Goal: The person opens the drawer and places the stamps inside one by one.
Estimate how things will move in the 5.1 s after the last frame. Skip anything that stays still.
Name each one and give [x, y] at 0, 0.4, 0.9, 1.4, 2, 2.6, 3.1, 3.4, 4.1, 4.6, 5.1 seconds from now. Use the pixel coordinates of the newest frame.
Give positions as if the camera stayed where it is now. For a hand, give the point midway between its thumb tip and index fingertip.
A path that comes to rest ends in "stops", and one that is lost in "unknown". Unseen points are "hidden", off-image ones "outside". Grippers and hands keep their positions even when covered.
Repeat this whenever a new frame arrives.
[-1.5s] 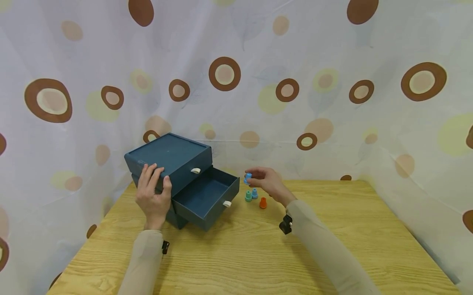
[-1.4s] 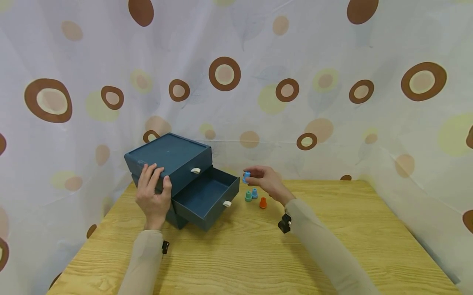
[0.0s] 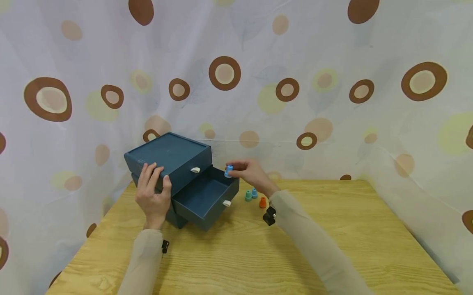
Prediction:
blue stamp: [228, 171] [223, 171] [215, 174] [212, 174] [210, 176] [210, 181] [210, 187] stops
right hand: [233, 168] [227, 168] [220, 171] [217, 171] [215, 174] [215, 178] [215, 178] [215, 174] [226, 172] [237, 171] [247, 175]

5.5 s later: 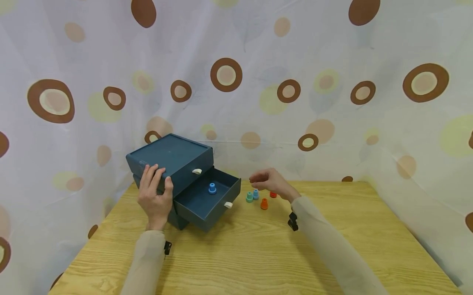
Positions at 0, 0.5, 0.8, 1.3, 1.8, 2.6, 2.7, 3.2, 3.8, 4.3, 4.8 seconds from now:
orange stamp: [265, 204] [265, 204] [265, 204] [265, 204] [264, 204] [263, 196] [262, 195] [256, 188] [248, 180] [242, 175] [234, 171]
right hand: [256, 182] [264, 187] [267, 191] [267, 195] [267, 199] [266, 190] [265, 189] [259, 184] [252, 175] [247, 171] [239, 167]

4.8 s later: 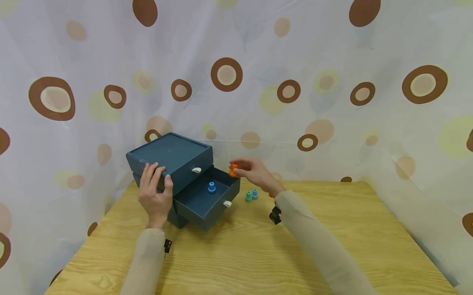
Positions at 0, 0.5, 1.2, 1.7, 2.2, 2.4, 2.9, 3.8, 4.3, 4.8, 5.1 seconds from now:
orange stamp: [234, 170] [221, 172] [213, 175] [205, 181] [203, 186] [203, 187] [204, 189] [205, 195] stops
right hand: [238, 166] [227, 168] [218, 173] [211, 177] [210, 182] [210, 183] [211, 184] [211, 180] [221, 178] [235, 173] [245, 173]

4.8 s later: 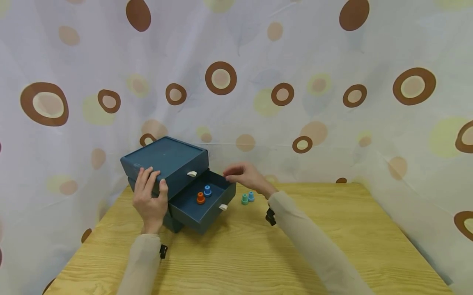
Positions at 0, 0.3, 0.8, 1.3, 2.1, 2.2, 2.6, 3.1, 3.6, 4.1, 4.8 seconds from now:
red stamp: [269, 194] [269, 194] [269, 194] [269, 194] [269, 194] [269, 194] [269, 194] [268, 196] [268, 198] [268, 198] [258, 190]
right hand: [231, 175] [241, 175] [256, 182] [268, 183] [273, 186] [273, 186] [273, 187] [272, 191] [271, 194] [271, 193] [261, 186]

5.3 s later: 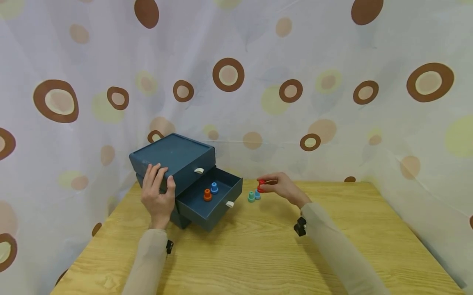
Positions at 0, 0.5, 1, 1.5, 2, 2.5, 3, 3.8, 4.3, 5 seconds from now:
red stamp: [261, 186] [256, 181] [248, 178] [240, 174] [229, 175] [223, 177] [215, 181] [209, 185] [200, 190] [198, 195]
right hand: [264, 182] [258, 178] [252, 174] [244, 171] [233, 172] [227, 173] [220, 178] [214, 182] [205, 187] [203, 192]

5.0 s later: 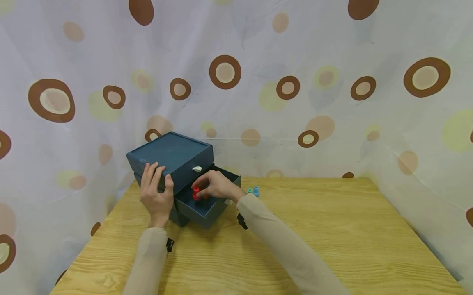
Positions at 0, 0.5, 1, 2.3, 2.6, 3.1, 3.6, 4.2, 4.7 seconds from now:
dark blue drawer with white handle: [209, 197] [209, 197] [209, 197] [209, 197] [209, 197] [209, 197] [210, 196] [204, 194] [199, 191]
right hand: [201, 190] [201, 190] [202, 188] [233, 181] [237, 184] [236, 195] [235, 200] [227, 198] [221, 195]

